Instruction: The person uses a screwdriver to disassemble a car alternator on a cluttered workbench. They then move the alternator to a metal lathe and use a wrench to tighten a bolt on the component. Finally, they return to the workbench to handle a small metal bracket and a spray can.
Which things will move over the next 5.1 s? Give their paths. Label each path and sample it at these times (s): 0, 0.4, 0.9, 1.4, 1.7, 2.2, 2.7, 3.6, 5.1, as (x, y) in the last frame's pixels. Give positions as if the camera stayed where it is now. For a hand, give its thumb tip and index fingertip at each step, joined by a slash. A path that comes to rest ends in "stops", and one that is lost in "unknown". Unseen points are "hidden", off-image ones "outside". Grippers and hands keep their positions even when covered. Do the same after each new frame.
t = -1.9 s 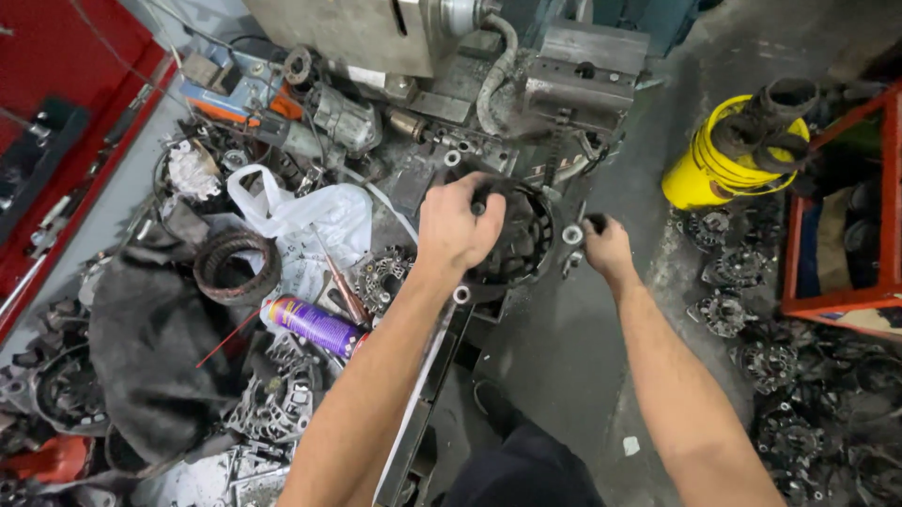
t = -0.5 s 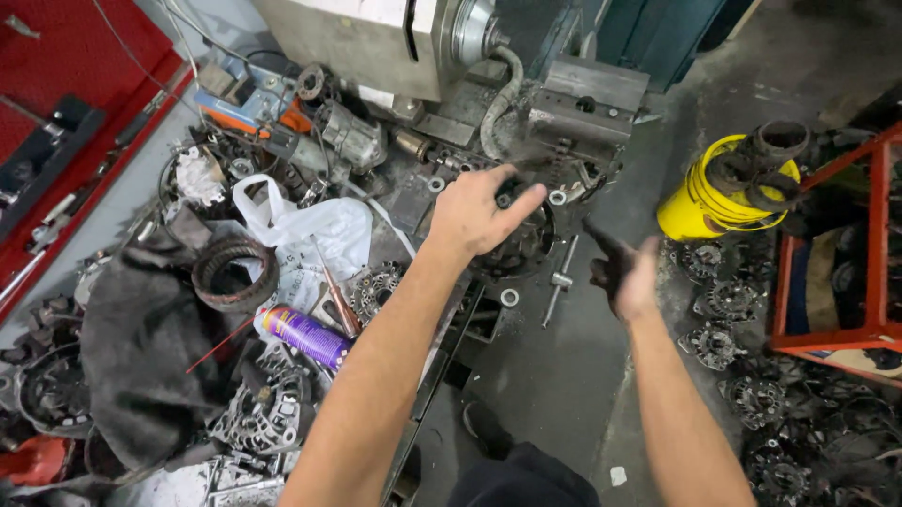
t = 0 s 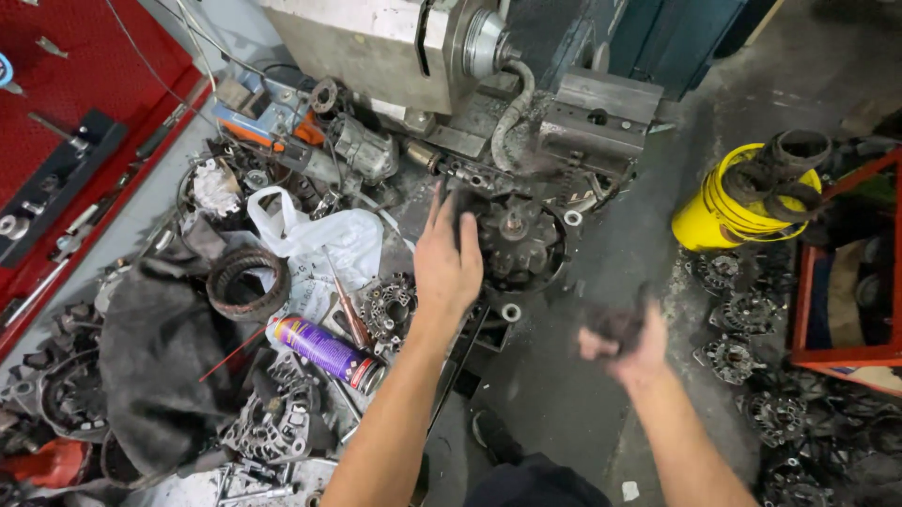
steel sliding vise handle: (572, 293) (574, 296) (571, 299) (560, 324) (570, 320) (584, 291) (582, 292) (556, 326) (573, 301)
left hand: (468, 220)/(454, 191) (463, 209)/(466, 172) (523, 305)/(471, 217) (521, 310)/(481, 220) (517, 325)/(478, 216) (515, 316)/(504, 251) (509, 319)/(515, 262) (515, 312)/(510, 253) (522, 325)/(498, 266)
right hand: (654, 283)/(594, 315) (581, 286)/(577, 307) (652, 299)/(592, 303) (582, 325)/(554, 319) (641, 310)/(566, 329) (617, 250)/(605, 257) (656, 291)/(616, 289) (553, 316)/(561, 329) (573, 303)/(589, 309)

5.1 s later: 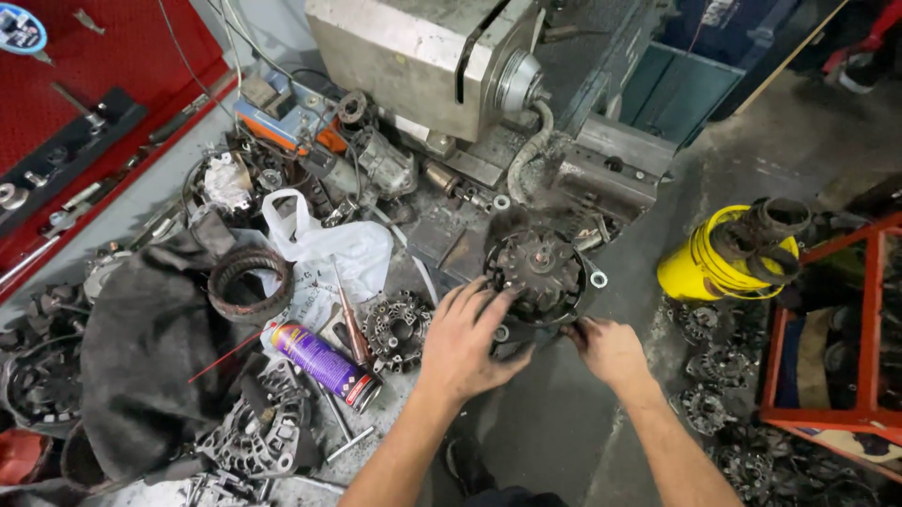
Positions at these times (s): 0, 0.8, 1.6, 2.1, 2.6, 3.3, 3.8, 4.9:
steel sliding vise handle: (571, 331) hidden (570, 336) (578, 321) (551, 364) (566, 345) (571, 319) (564, 326)
left hand: (532, 346)/(516, 286) (468, 372)/(451, 340) (498, 350)/(495, 317) (497, 345)/(495, 314) (493, 339)/(483, 304) stops
right hand: (571, 332)/(586, 339) (597, 304)/(597, 301) (552, 340)/(572, 320) (595, 288)/(594, 283) (527, 406)/(534, 375) (551, 351)/(570, 339) (566, 313)/(579, 303) (519, 338)/(555, 321)

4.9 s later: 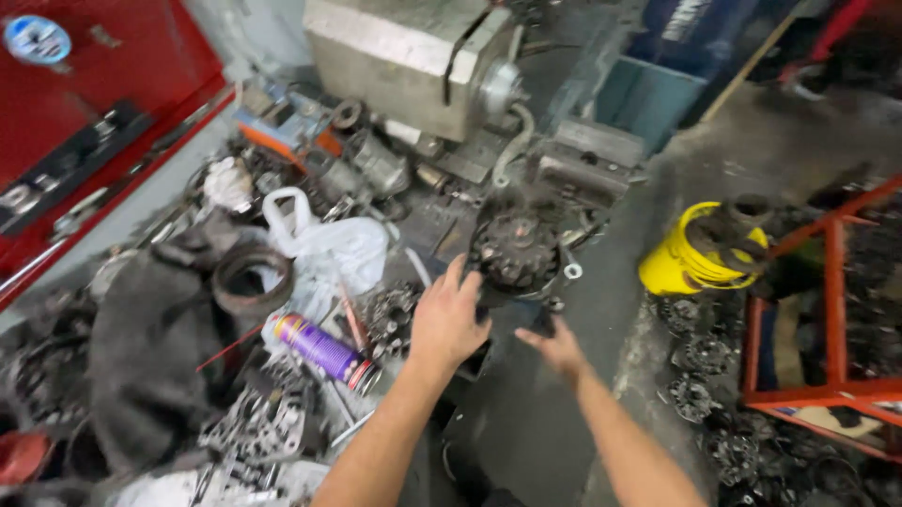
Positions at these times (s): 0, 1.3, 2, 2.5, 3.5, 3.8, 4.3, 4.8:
steel sliding vise handle: (552, 311) (549, 325) (563, 294) (542, 337) (542, 331) (551, 311) (541, 333) (564, 290)
left hand: (486, 319)/(476, 283) (483, 322)/(474, 284) (489, 322)/(473, 283) (505, 319)/(477, 281) (497, 319)/(478, 279) (498, 323)/(479, 281) (493, 319)/(477, 275) (475, 333)/(460, 305)
right hand: (511, 324)/(544, 309) (546, 317)/(551, 307) (565, 266)/(571, 259) (523, 388)/(527, 369) (516, 348)/(546, 332) (541, 298)/(561, 292) (523, 363)/(543, 349) (572, 302)/(571, 290)

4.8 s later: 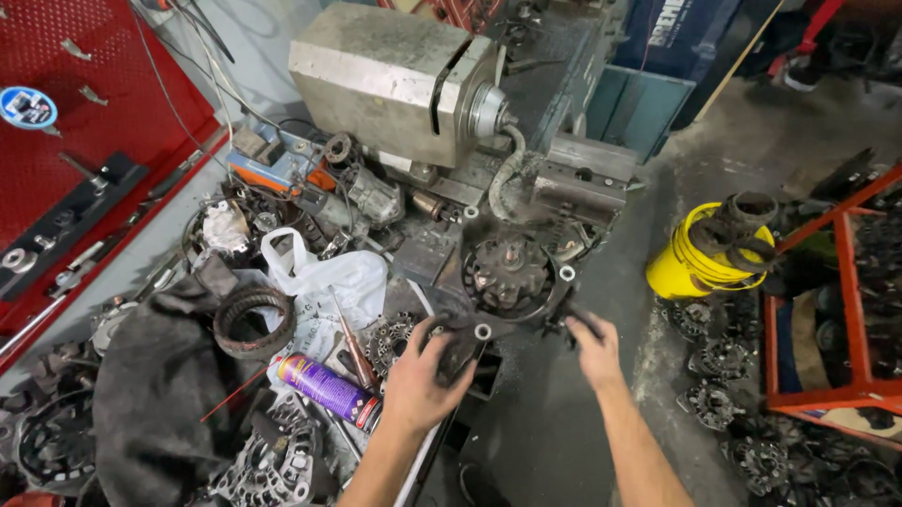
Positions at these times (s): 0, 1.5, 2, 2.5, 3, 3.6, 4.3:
steel sliding vise handle: (562, 313) (538, 366) (554, 316) (544, 353) (547, 347) (532, 365) (536, 355)
left hand: (470, 367)/(454, 339) (464, 441)/(454, 414) (536, 307)/(459, 238) (532, 294)/(496, 224) (529, 268)/(504, 235) (526, 268)/(503, 236) (532, 263)/(506, 232)
right hand: (572, 325)/(570, 311) (531, 390)/(526, 390) (537, 358)/(566, 310) (507, 382)/(520, 372) (552, 332)/(579, 325) (520, 388)/(533, 370) (499, 371)/(522, 346)

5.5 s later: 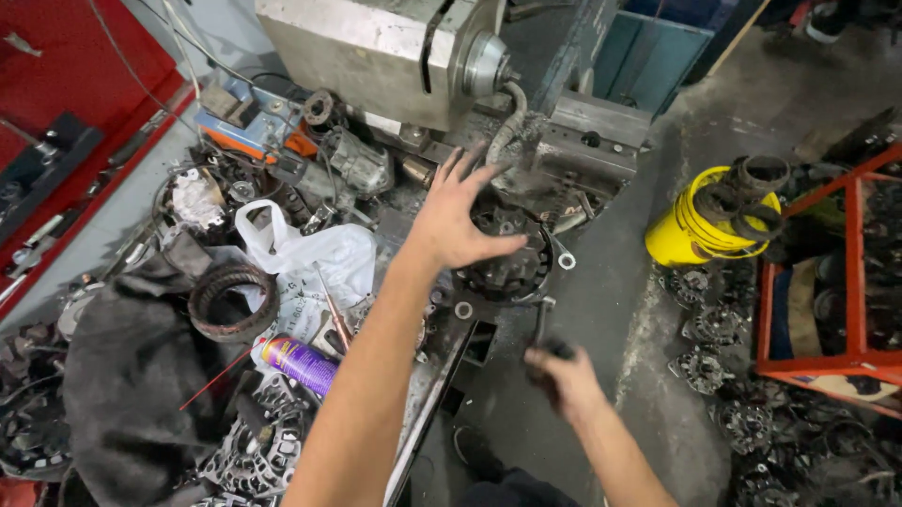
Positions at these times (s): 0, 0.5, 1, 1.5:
steel sliding vise handle: (540, 327) (554, 306) (528, 331) (534, 334)
left hand: (519, 248)/(506, 163) (529, 238)/(494, 193) (531, 239)/(495, 196) (523, 238)/(485, 190)
right hand: (530, 358)/(533, 346) (566, 294)/(549, 305) (502, 327)/(528, 331) (485, 383)/(537, 329)

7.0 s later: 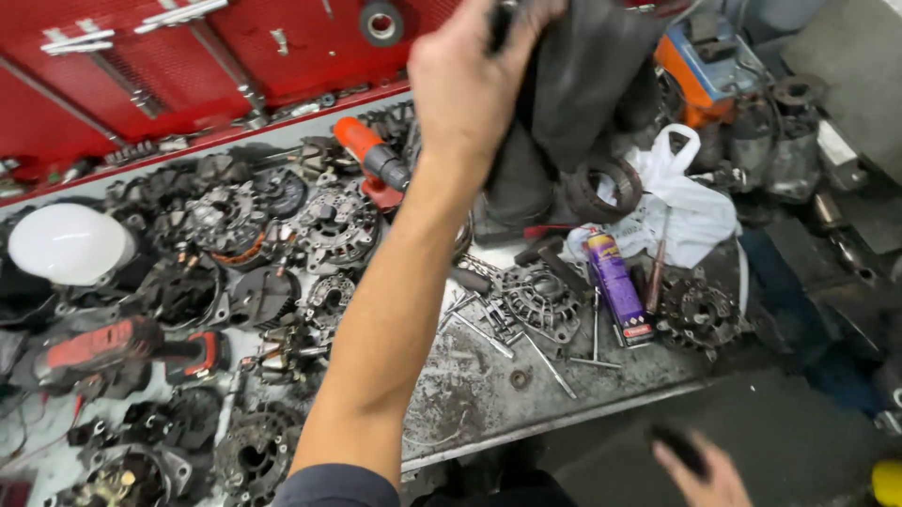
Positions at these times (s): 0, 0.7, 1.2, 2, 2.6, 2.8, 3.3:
dark grey rag: (578, 92) (380, 361) (555, 293) (632, 229) (565, 201) stops
T-handle socket wrench: (493, 313) (493, 313) (493, 313) (493, 313) (493, 313) (481, 297) (511, 415)
left hand: (532, 18)/(496, 16) (329, 336)/(372, 316) (501, 458)/(523, 408) (381, 478)/(388, 463) (394, 481)/(392, 467) (393, 462)/(391, 454) (481, 404)/(485, 386)
right hand: (652, 432)/(650, 408) (351, 377)/(353, 354) (522, 291)/(535, 286) (662, 191)/(677, 208) (502, 329)/(512, 318) (483, 313)/(497, 303) (524, 449)/(535, 425)

